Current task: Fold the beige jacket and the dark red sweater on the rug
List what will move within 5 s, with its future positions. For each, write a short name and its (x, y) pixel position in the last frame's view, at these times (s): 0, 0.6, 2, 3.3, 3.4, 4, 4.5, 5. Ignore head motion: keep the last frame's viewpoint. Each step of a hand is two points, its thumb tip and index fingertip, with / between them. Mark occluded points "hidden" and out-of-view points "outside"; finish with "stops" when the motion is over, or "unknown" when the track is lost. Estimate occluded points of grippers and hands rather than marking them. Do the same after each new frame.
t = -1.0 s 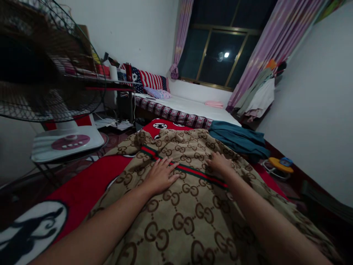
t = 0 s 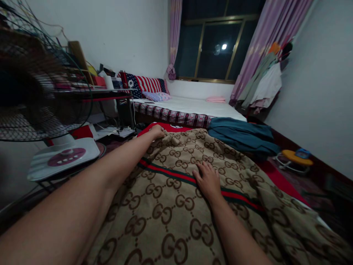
beige patterned jacket: (179, 192) (180, 191) (175, 191) (186, 197) (186, 197) (193, 206) (201, 197) (200, 189)
right hand: (195, 171)/(196, 164) (195, 171)/(196, 163) (195, 171)/(197, 164) (196, 165)/(198, 161) (190, 167)/(192, 164) (210, 138)/(206, 137) unknown

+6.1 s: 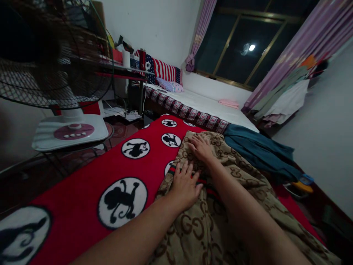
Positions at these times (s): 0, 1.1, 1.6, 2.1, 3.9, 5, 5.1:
beige patterned jacket: (205, 190) (211, 210) hidden hidden (207, 208) (207, 203) (207, 202)
left hand: (204, 184)/(201, 170) (202, 184)/(201, 168) (201, 184)/(201, 172) (165, 145)/(177, 147) (206, 167)/(199, 160) (190, 150)/(194, 142) (189, 149)/(193, 140)
right hand: (191, 144)/(189, 139) (277, 221)/(274, 206) unknown

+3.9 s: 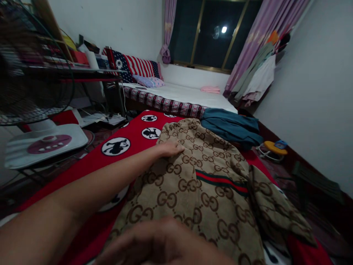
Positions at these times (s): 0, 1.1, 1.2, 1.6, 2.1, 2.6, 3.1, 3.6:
beige patterned jacket: (189, 183) (186, 178) (187, 177) (181, 175) (180, 183) (182, 187) (185, 184) (181, 188)
left hand: (183, 150)/(178, 146) (168, 139)/(171, 130) (167, 138)/(169, 130) (165, 140)/(166, 131) (167, 163)/(169, 151) (175, 199)/(178, 179) (184, 177)/(180, 173) (176, 171)/(178, 161)

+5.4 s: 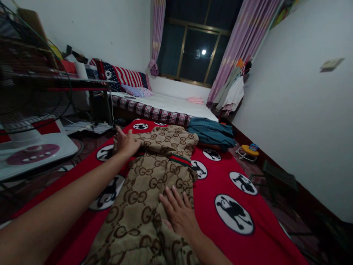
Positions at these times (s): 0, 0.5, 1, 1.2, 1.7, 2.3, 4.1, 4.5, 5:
beige patterned jacket: (161, 175) (166, 173) (167, 166) (167, 166) (165, 166) (166, 168) (163, 175) (164, 177) (163, 180)
left hand: (146, 141)/(141, 130) (178, 156)/(176, 153) (158, 147)/(156, 140) (158, 148)/(154, 138) (151, 140)/(151, 135) (164, 148)/(162, 144) (146, 205)/(154, 220) (151, 187)/(154, 163) (154, 226)/(169, 228)
right hand: (163, 220)/(160, 196) (182, 193)/(177, 186) (194, 136)/(192, 130) (189, 140)/(186, 135) (186, 132)/(187, 128) (176, 144)/(177, 138) (199, 149)/(185, 152) (181, 171)/(179, 172) (185, 173)/(185, 172)

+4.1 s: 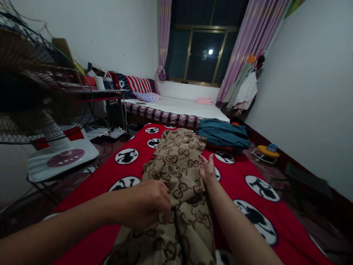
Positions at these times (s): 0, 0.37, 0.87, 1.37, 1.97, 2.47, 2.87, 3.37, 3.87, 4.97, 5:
beige patterned jacket: (176, 177) (177, 179) (177, 182) (174, 185) (170, 191) (174, 183) (175, 173) (178, 170) (178, 169) (175, 176) (176, 176)
left hand: (162, 206)/(170, 221) (165, 189)/(167, 165) (172, 225)/(186, 228) outside/(195, 224) (158, 190)/(166, 172) unknown
right hand: (211, 151)/(196, 154) (193, 173)/(191, 174) (197, 176)/(197, 174) (207, 206)/(212, 223) outside/(167, 253) (189, 232)/(183, 208) (184, 233)/(182, 221) (203, 143)/(205, 135) (190, 137)/(189, 135) (188, 177)/(187, 165) (190, 179)/(188, 167)

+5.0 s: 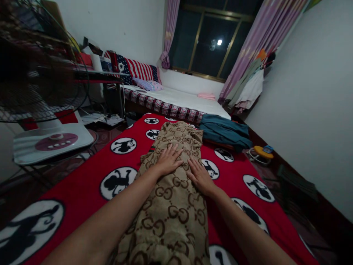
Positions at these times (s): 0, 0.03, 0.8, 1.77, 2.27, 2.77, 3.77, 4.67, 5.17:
beige patterned jacket: (174, 171) (174, 170) (174, 175) (170, 176) (172, 174) (178, 133) (183, 170) (179, 174) (180, 174)
left hand: (181, 162)/(183, 151) (181, 163)/(183, 151) (174, 172)/(179, 161) (118, 191)/(137, 176) (134, 219)/(143, 223) (159, 130)/(157, 127) (167, 158)/(171, 149) (183, 148)/(182, 137) unknown
right hand: (187, 172)/(187, 160) (188, 175)/(188, 162) (198, 183)/(193, 185) (216, 209)/(203, 190) (189, 216)/(179, 209) (204, 139)/(205, 139) (203, 169)/(201, 162) (186, 153)/(190, 146) (191, 155)/(190, 150)

